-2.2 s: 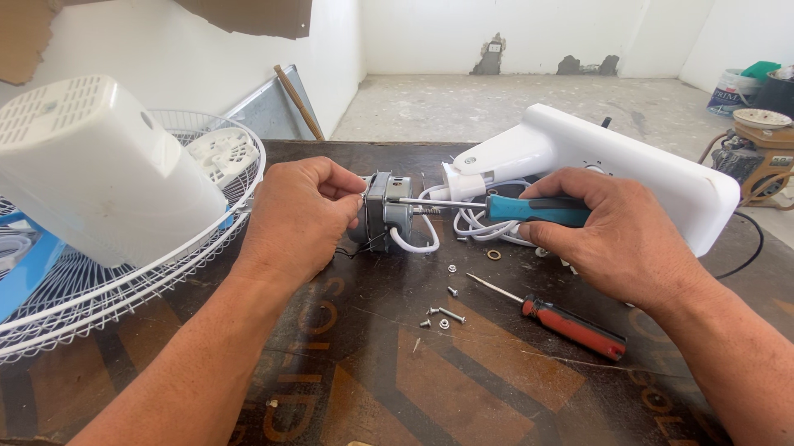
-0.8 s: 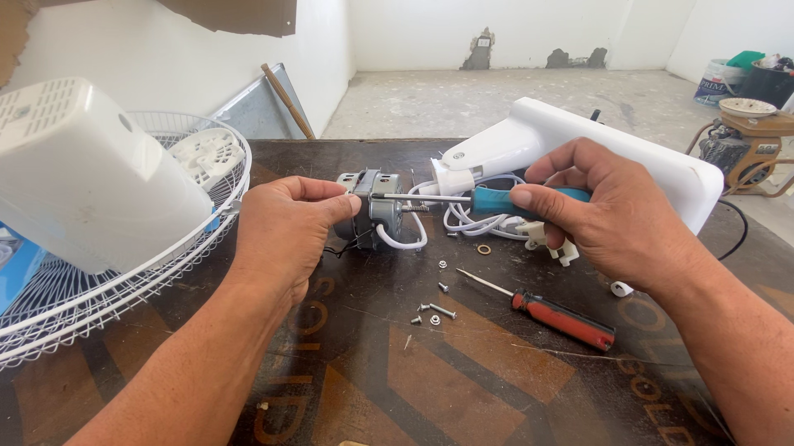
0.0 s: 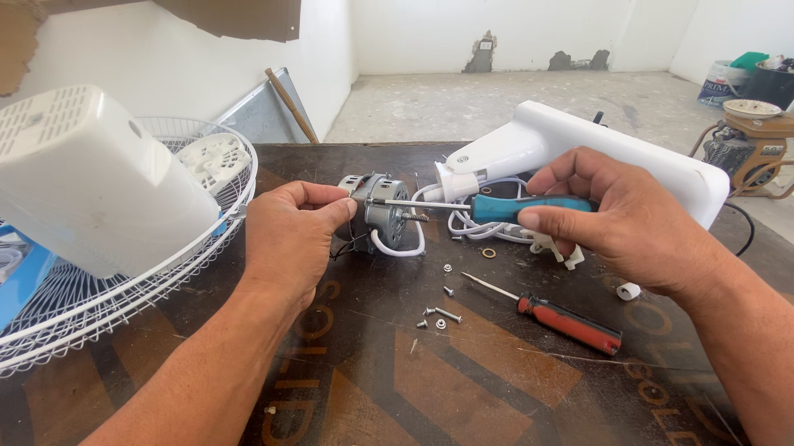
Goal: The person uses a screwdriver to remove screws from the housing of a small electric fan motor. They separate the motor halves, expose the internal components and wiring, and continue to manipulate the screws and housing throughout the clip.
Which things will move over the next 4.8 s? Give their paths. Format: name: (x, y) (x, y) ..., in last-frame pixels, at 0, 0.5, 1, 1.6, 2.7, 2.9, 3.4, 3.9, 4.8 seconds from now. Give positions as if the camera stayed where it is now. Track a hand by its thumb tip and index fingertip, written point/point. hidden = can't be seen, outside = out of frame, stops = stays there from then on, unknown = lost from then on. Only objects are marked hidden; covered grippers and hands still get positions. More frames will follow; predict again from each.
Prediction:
blue-handled screwdriver: (491, 208) (494, 207) (496, 203) (499, 197) (498, 188) (498, 196) (498, 197) (483, 202) (490, 190)
right hand: (524, 216)/(537, 199) (533, 225)/(542, 201) (533, 221)/(534, 186) (559, 207)/(543, 177) (551, 189)/(541, 165) (558, 171)/(541, 178) (558, 169)/(543, 184) (543, 185)/(526, 185) (544, 184)/(539, 157)

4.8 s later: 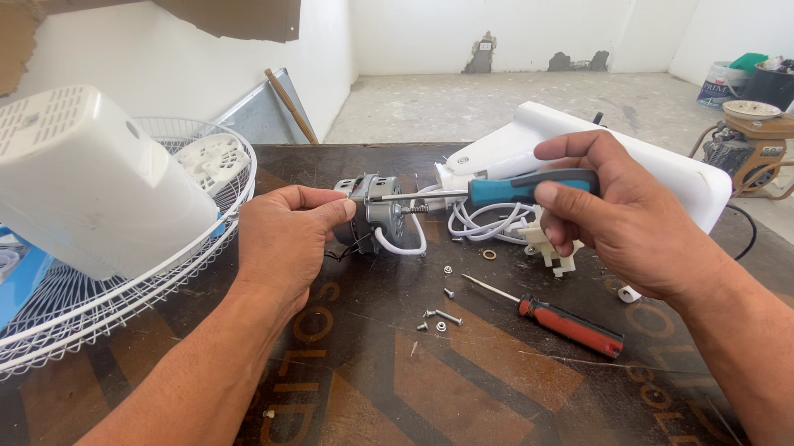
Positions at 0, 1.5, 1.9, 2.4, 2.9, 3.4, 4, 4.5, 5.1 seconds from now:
right hand: (546, 186)/(541, 159) (541, 195)/(543, 149) (550, 199)/(549, 150) (544, 205)/(547, 146) (568, 162)/(539, 172) (562, 162)/(549, 180) (565, 177)/(548, 181) (565, 202)/(551, 147) (553, 197)/(546, 146)

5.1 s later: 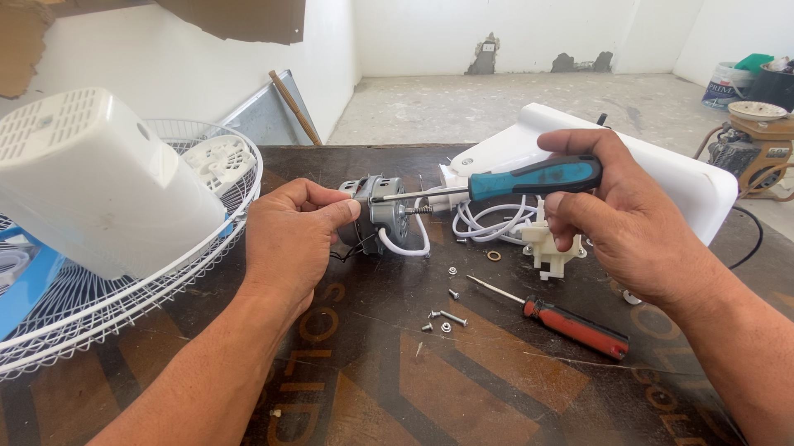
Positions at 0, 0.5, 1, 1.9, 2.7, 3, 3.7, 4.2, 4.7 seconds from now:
right hand: (556, 199)/(549, 147) (550, 200)/(551, 141) (568, 163)/(547, 160) (568, 177)/(549, 171) (560, 171)/(551, 198) (576, 162)/(548, 157) (556, 180)/(542, 160) (569, 160)/(544, 180) (571, 164)/(552, 204)

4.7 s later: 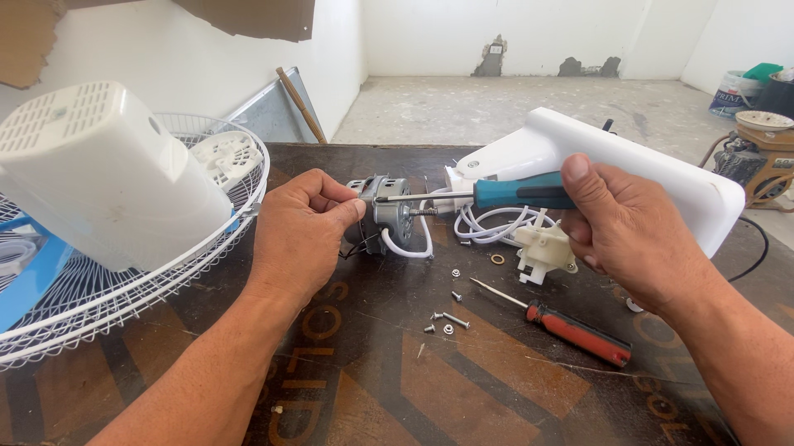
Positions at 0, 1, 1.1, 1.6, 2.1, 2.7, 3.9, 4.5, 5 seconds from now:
blue-handled screwdriver: (496, 193) (497, 200) (497, 200) (497, 196) (497, 197) (496, 198) (498, 201) (544, 182) (569, 165)
left hand: (359, 205)/(356, 211) (364, 207)/(358, 212) (364, 206)/(358, 211) (363, 206)/(358, 210) (362, 206)/(357, 207) (361, 206)/(355, 210) (363, 208)/(356, 212) (361, 189)/(353, 183) (459, 285)/(416, 292)
right hand: (575, 169)/(556, 208) (552, 177)/(558, 223) (556, 169)/(549, 210) (544, 184)/(554, 198) (535, 207)/(551, 196) (529, 189)/(544, 209) (535, 184)/(541, 219) (596, 162)/(607, 172) (626, 147)/(639, 161)

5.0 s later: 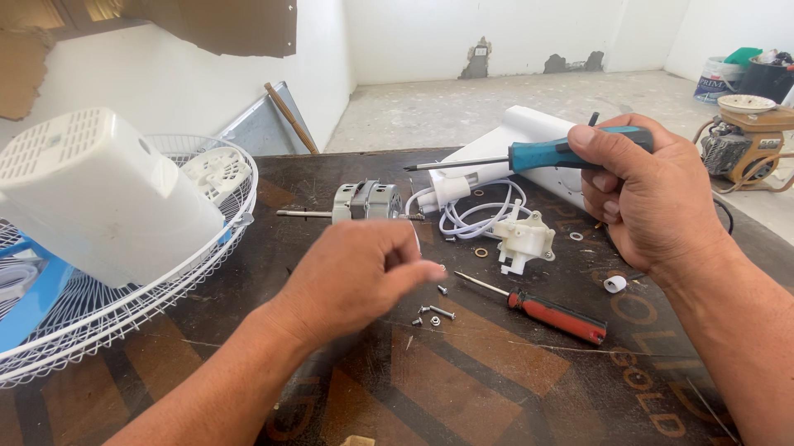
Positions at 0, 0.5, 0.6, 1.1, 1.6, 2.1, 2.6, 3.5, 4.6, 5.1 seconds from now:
blue-handled screwdriver: (531, 156) (531, 157) (531, 156) (533, 155) (530, 156) (522, 188) (524, 186) (517, 189) (517, 185) (526, 170)
long silver screw: (443, 311) (443, 311) (443, 311) (443, 311) (443, 311) hidden hidden (378, 237) (376, 219) (383, 189)
left hand: (436, 275)/(397, 284) (429, 273)/(437, 258) (435, 267)/(442, 261) (448, 274)/(428, 273) (418, 283)/(402, 290) (450, 316)/(434, 321) (448, 294)/(435, 296) (379, 244)/(373, 249) (380, 225)/(374, 227) (337, 239)/(305, 207)
right hand: (579, 136)/(593, 149) (579, 137)/(592, 152) (582, 135)/(594, 149) (583, 137)/(593, 144) (579, 140)/(588, 151) (566, 161)/(573, 163) (565, 163)/(574, 161) (571, 159)/(574, 165) (562, 146)/(550, 166) (582, 138)/(574, 163)

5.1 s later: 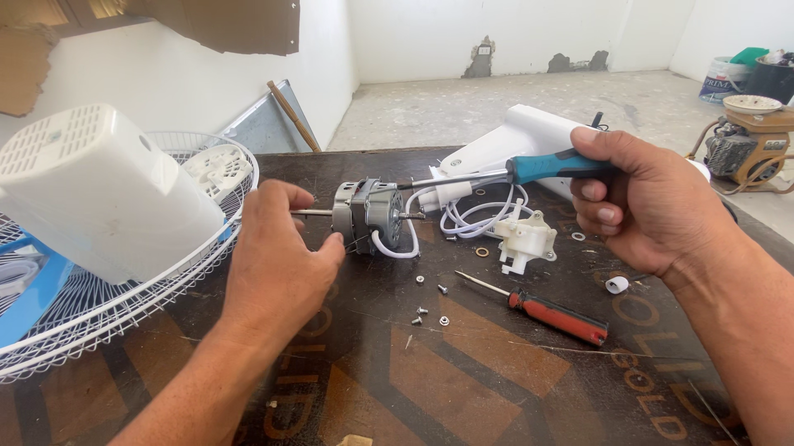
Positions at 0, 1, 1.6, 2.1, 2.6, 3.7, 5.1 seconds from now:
blue-handled screwdriver: (530, 168) (543, 161) (546, 155) (548, 152) (542, 160) (529, 170) (509, 197)
metal fan motor: (367, 214) (369, 216) (371, 186) (372, 194) (380, 204) (374, 209) (383, 231)
long silver screw: (386, 188) (395, 171) (396, 158) (400, 151) (398, 164) (391, 175) (397, 195)
left hand: (339, 238)/(308, 206) (355, 257)/(362, 189) (355, 205)/(345, 199) (339, 169)/(362, 209) (353, 191)/(368, 214) (348, 193)/(346, 218) (366, 208)/(364, 240)
right hand: (586, 136)/(579, 162) (598, 131)/(605, 154) (604, 128)/(609, 155) (608, 123)/(614, 151) (598, 130)/(607, 157) (578, 142)/(579, 164) (528, 211)/(532, 202)

